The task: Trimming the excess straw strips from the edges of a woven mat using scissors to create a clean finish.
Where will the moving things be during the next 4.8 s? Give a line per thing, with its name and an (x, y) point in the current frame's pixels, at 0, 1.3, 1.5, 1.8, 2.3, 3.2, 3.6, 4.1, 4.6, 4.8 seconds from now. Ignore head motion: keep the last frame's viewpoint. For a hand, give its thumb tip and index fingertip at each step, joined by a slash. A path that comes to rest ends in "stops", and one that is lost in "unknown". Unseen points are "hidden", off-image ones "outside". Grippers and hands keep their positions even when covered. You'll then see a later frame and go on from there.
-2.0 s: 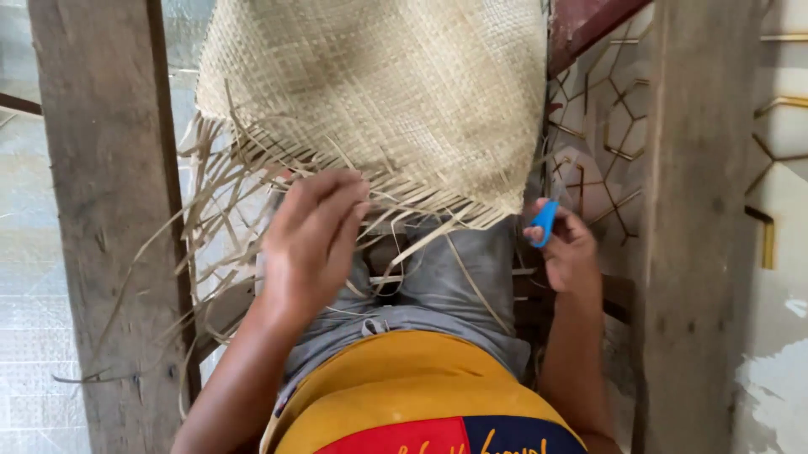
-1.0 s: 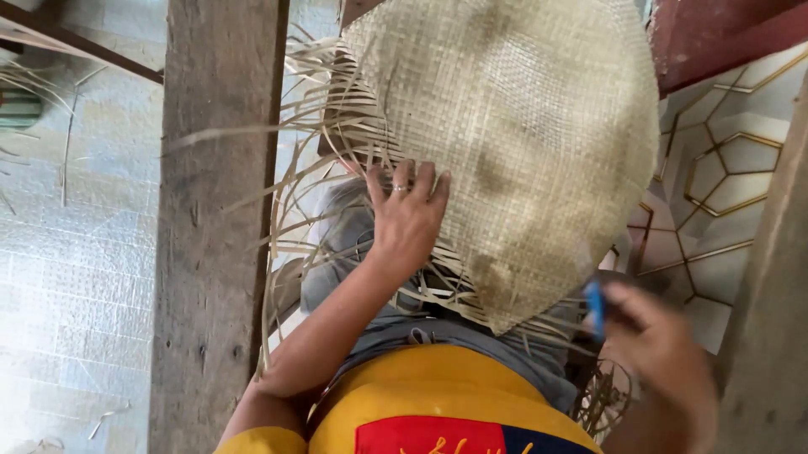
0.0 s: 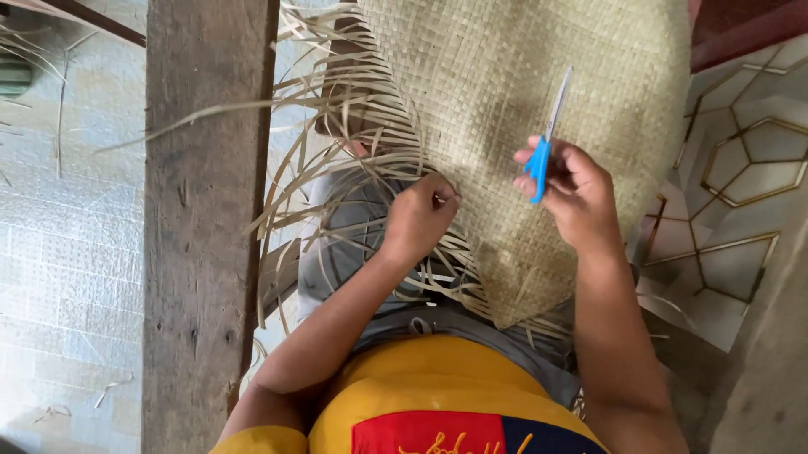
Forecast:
blue-handled scissors: (547, 145) (505, 67) (506, 67) (507, 67) (507, 181) (523, 192) (516, 190) (511, 191) stops
left hand: (455, 198)/(451, 196) (450, 190)/(449, 198) (451, 191)/(450, 201) (450, 196)/(452, 201) (449, 191)/(455, 198) (465, 199)/(468, 195) (472, 206)/(474, 202) stops
right hand: (516, 183)/(533, 141) (481, 101)/(487, 73) (482, 99)/(489, 73) (482, 96)/(491, 68) (528, 204)/(511, 163) (564, 206)/(538, 184) (551, 188)/(527, 185) (547, 192)/(524, 185) (549, 194)/(523, 187) (550, 198)/(522, 187)

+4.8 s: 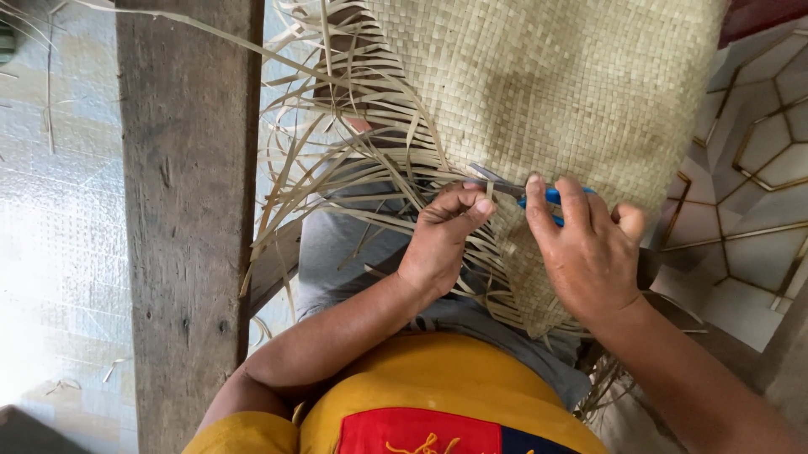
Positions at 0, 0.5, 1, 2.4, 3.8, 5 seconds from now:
blue-handled scissors: (521, 190) (521, 191) (520, 191) (517, 67) (501, 152) (502, 156)
left hand: (483, 208)/(486, 204) (482, 208)/(486, 200) (491, 208)/(499, 211) (461, 137)/(465, 145) (468, 158)/(466, 154) (467, 166)/(470, 162)
right hand: (567, 199)/(537, 186) (564, 201)/(536, 185) (561, 206)/(536, 185) (500, 113)/(535, 59) (537, 152)/(513, 147) (538, 165)/(513, 149)

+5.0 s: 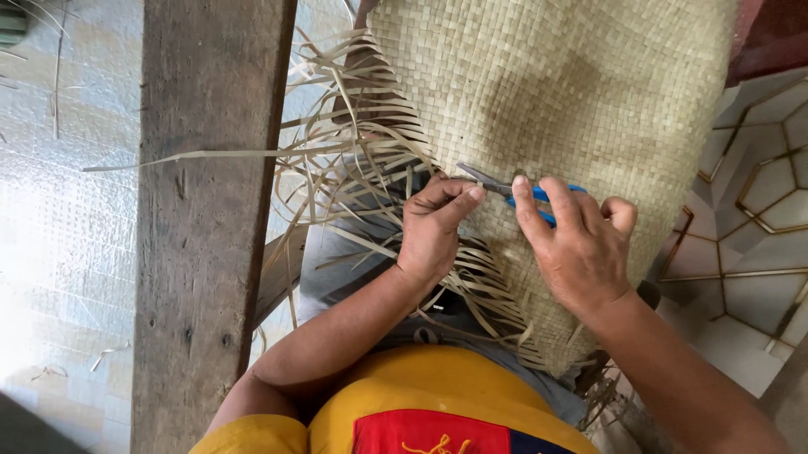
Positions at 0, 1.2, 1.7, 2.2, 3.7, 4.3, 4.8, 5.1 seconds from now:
woven straw mat: (555, 139) (572, 135) (572, 135) (590, 137) (586, 143) (578, 142) stops
blue-handled scissors: (510, 190) (579, 163) (549, 139) (496, 154) (584, 83) (567, 57) (552, 36) (548, 33)
left hand: (474, 192)/(477, 188) (430, 218)/(433, 215) (461, 13)/outside (516, 5)/(517, 14) (516, 12)/(547, 30) outside outside outside
right hand: (545, 201)/(521, 185) (585, 205)/(590, 150) (569, 168)/(564, 115) (538, 176)/(492, 140) (611, 115)/(592, 76) (594, 91)/(574, 44) (588, 68)/(557, 19) (582, 61)/(552, 21)

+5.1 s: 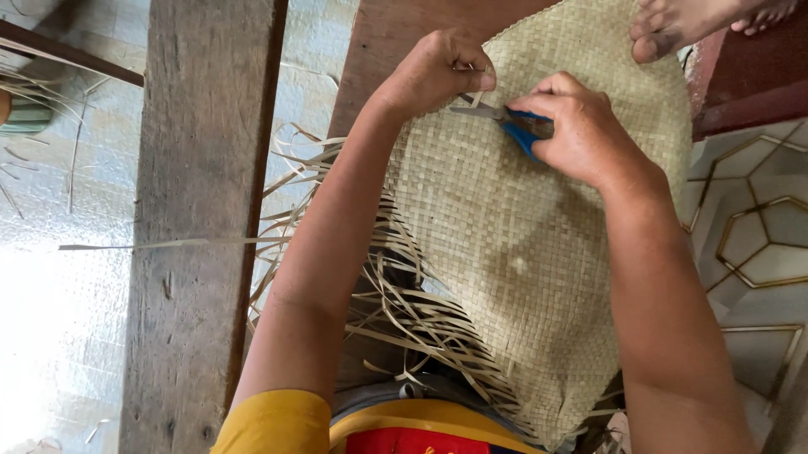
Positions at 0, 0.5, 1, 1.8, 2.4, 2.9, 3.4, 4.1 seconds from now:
woven straw mat: (540, 208) (542, 208) (542, 208) (484, 260) (370, 253) (294, 241) (220, 229) (249, 304)
blue-handled scissors: (508, 117) (504, 118) (509, 125) (583, 358) (614, 441) outside outside (519, 418)
left hand: (495, 81)/(491, 87) (497, 81)/(494, 82) (490, 56)/(487, 58) (359, 174)/(356, 117) (138, 195)/(100, 152) unknown
right hand: (541, 140)/(509, 107) (538, 143)/(508, 107) (541, 138)/(507, 116) (548, 387)/(594, 351) outside/(615, 422) outside outside outside/(505, 391)

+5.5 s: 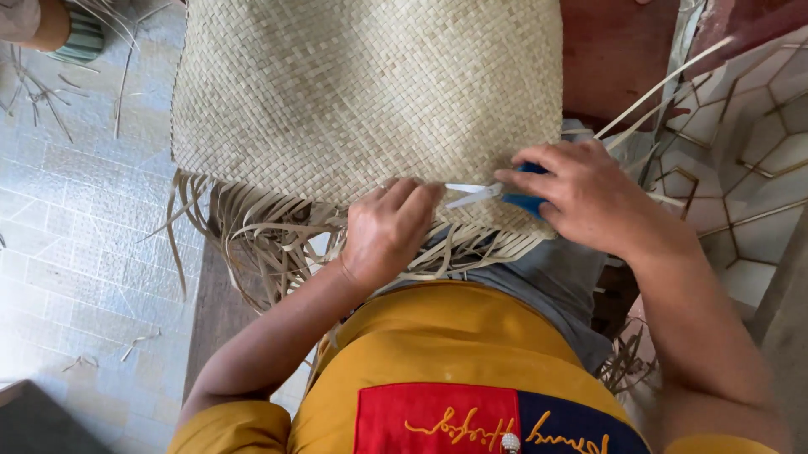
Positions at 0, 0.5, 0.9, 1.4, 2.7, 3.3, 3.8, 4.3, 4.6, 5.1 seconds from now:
woven straw mat: (369, 82) (375, 84) (377, 86) (374, 84) (393, 69) (393, 69) (392, 74) stops
blue-handled scissors: (502, 189) (475, 180) (476, 183) (473, 180) (579, 189) (569, 217) (533, 192) (518, 194) (515, 192) (517, 178)
left hand: (432, 193)/(439, 189) (433, 178)/(443, 174) (428, 178)/(444, 162) (430, 181)/(437, 164) (561, 85)/(584, 51) (472, 203)/(475, 216) (466, 185)/(456, 201) (479, 186)/(472, 198) stops
right hand: (541, 203)/(499, 174) (515, 175)/(463, 169) (509, 177)/(465, 171) (504, 173)/(460, 171) (619, 184)/(573, 173) (605, 233)/(564, 202) (571, 199)/(532, 178) (537, 188)/(500, 190) (520, 192)/(500, 191) (531, 184)/(509, 190)

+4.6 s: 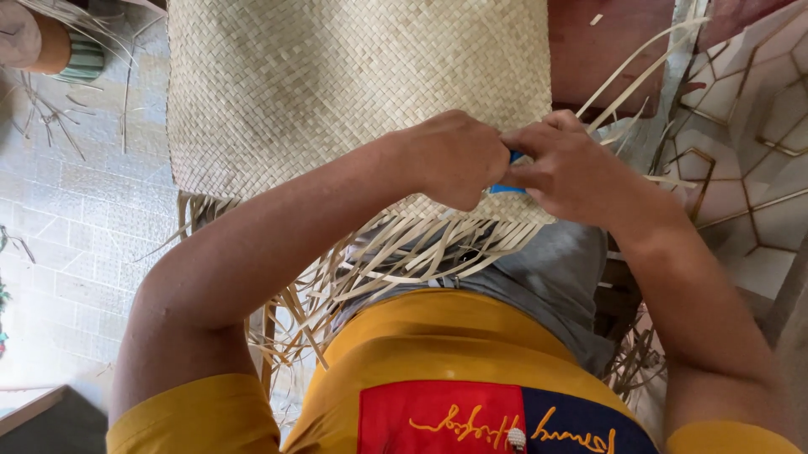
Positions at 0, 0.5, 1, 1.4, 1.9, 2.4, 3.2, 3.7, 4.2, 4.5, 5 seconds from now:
woven straw mat: (360, 69) (365, 71) (366, 72) (367, 69) (383, 78) (376, 77) (373, 71) (366, 73) (364, 62) (357, 55) (351, 59)
blue-handled scissors: (509, 177) (507, 163) (507, 164) (503, 181) (641, 194) (616, 212) (566, 224) (590, 223) (584, 234) (566, 217) (590, 253)
left hand: (462, 171)/(462, 189) (461, 174)/(461, 187) (464, 175)/(466, 188) (474, 171)/(464, 179) (315, 21)/(346, 9) (492, 137)/(478, 169) (492, 167)/(491, 178) (533, 128)/(531, 126) (544, 176)/(534, 171) (575, 187)/(563, 177) (558, 192)/(549, 180)
right hand: (514, 176)/(492, 178) (524, 167)/(499, 176) (515, 163)/(500, 179) (514, 168)/(498, 186) (677, 205)/(641, 180) (646, 231)/(616, 196) (593, 248)/(563, 209) (616, 245)/(589, 214) (570, 274)/(589, 218) (555, 257)/(567, 220) (568, 288)/(582, 252)

